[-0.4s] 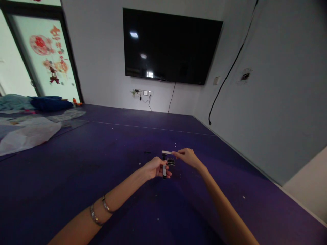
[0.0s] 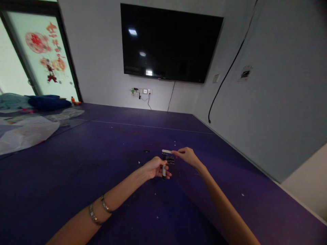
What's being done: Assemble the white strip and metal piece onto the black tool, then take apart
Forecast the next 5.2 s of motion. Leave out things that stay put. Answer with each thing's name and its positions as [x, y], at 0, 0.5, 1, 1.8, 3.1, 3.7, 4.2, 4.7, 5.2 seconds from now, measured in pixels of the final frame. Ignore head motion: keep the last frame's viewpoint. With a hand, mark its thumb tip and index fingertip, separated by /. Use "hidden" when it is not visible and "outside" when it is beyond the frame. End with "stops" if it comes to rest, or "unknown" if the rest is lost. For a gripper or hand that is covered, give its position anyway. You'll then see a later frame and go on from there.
black and grey razor handle: [164, 169] [164, 169] [164, 168] [164, 169] [160, 154] [157, 152] [158, 154] stops
long white strip: [174, 153] [174, 154] [175, 154] [177, 153] [181, 144] [169, 173] [165, 177] stops
left hand: [167, 162]/[168, 164] [168, 162]/[168, 163] [168, 161]/[167, 163] [167, 162]/[167, 163] [164, 149]/[164, 148] [162, 147]/[163, 146] [164, 149]/[164, 149] [164, 152]/[165, 152] [164, 152]/[164, 152]
right hand: [173, 151]/[178, 159] [173, 152]/[178, 159] [174, 152]/[179, 160] [176, 152]/[181, 158] [180, 145]/[180, 150] [168, 163]/[171, 167] [166, 167]/[168, 169] [170, 159]/[172, 162] [172, 160]/[170, 159]

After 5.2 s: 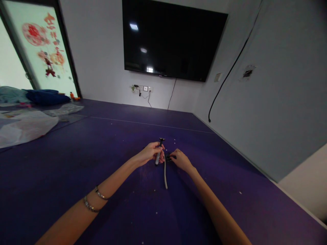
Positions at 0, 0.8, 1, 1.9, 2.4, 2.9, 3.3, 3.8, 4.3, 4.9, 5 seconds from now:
black and grey razor handle: [159, 153] [159, 155] [159, 155] [167, 155] [166, 156] [165, 156] [165, 156] [166, 156] [158, 147] stops
razor blade cartridge with green strip: hidden [170, 150] [170, 150] [167, 143] [166, 145] [166, 145] [166, 145] [166, 145] [163, 135] [163, 133] [162, 131]
left hand: [164, 150]/[164, 149] [164, 151]/[164, 150] [164, 150]/[164, 150] [172, 161]/[166, 157] [172, 159]/[165, 156] [171, 158]/[164, 156] [171, 158]/[164, 156] [172, 157]/[164, 155] [163, 144]/[160, 145] [164, 142]/[166, 143] [163, 142]/[163, 141]
right hand: [172, 157]/[169, 157] [174, 152]/[170, 151] [175, 153]/[169, 150] [172, 146]/[168, 144] [172, 146]/[167, 144] [172, 147]/[167, 145] [172, 147]/[168, 146] [172, 147]/[168, 146] [174, 142]/[171, 140] [159, 152]/[161, 158] [160, 150]/[162, 158]

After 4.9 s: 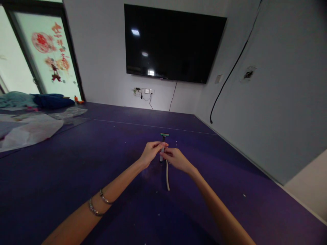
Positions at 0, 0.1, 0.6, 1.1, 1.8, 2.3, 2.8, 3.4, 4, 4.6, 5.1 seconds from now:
black and grey razor handle: [162, 150] [162, 149] [161, 166] [158, 170] [162, 169] stops
razor blade cartridge with green strip: [165, 135] [164, 133] [164, 155] [161, 157] [161, 157] [161, 157] hidden hidden hidden hidden hidden
black razor blade cartridge: [148, 150] [148, 150] [148, 150] [148, 150] [148, 150] [148, 149] [169, 148] [172, 149] [174, 155] hidden hidden
left hand: [165, 144]/[167, 145] [165, 144]/[165, 143] [147, 136]/[145, 134] [147, 137]/[147, 135] [147, 150]/[147, 149] [147, 150]/[148, 152] [166, 149]/[168, 149] [170, 151]/[173, 147] [172, 164]/[174, 151] [173, 164]/[174, 153] [173, 164]/[174, 154]
right hand: [161, 153]/[163, 159] [162, 152]/[164, 159] [162, 166]/[164, 170] [161, 166]/[164, 170] [179, 157]/[181, 164] [180, 159]/[180, 162] [176, 147]/[174, 147] [176, 149]/[174, 150] [177, 155]/[175, 156] [176, 158]/[174, 159] [177, 159]/[173, 159]

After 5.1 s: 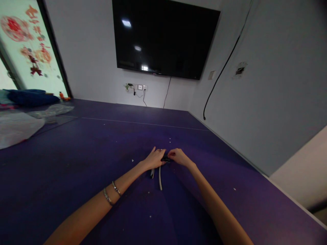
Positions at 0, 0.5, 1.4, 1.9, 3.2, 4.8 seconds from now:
black and grey razor handle: [152, 172] [152, 172] [152, 172] [152, 172] [153, 168] [208, 166]
razor blade cartridge with green strip: hidden hidden hidden hidden [154, 155] [200, 154]
left hand: [166, 162]/[167, 152] [166, 162]/[167, 152] [166, 162]/[167, 153] [166, 163]/[168, 152] [155, 170]/[151, 171] [162, 169]/[157, 172]
right hand: [170, 156]/[167, 157] [170, 157]/[167, 158] [169, 157]/[167, 158] [172, 154]/[169, 155] [170, 152]/[169, 154] [203, 161]/[201, 161]

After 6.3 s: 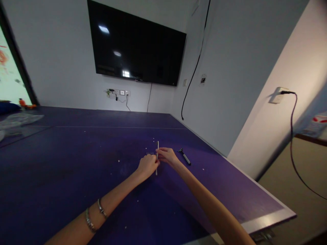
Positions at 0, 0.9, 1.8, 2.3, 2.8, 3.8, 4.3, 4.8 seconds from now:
long white strip: [157, 158] hidden [192, 159] [190, 159] [186, 159] stops
small cartridge tray: hidden [150, 155] [150, 156] [159, 158] [165, 160] [196, 155] stops
left hand: [157, 161]/[156, 162] [151, 158]/[150, 151] [149, 159]/[151, 152] [158, 162]/[161, 149] [164, 163]/[165, 149] [147, 160]/[147, 154] [147, 160]/[147, 154] [136, 159]/[137, 153]

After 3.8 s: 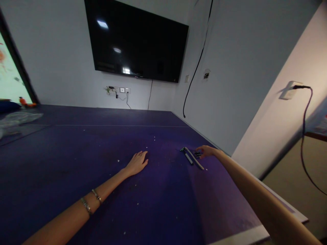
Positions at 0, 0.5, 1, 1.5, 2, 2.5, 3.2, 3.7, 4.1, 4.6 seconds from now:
left hand: [148, 160]/[148, 153] [147, 160]/[148, 154] [137, 158]/[137, 152] [117, 159]/[117, 154] stops
right hand: [202, 158]/[196, 151] [201, 155]/[195, 146] [178, 149]/[175, 145] [160, 156]/[160, 151] [161, 158]/[161, 154] [162, 158]/[161, 154] [162, 159]/[161, 154] [162, 157]/[162, 153] [187, 153]/[186, 154] [189, 159]/[188, 160]

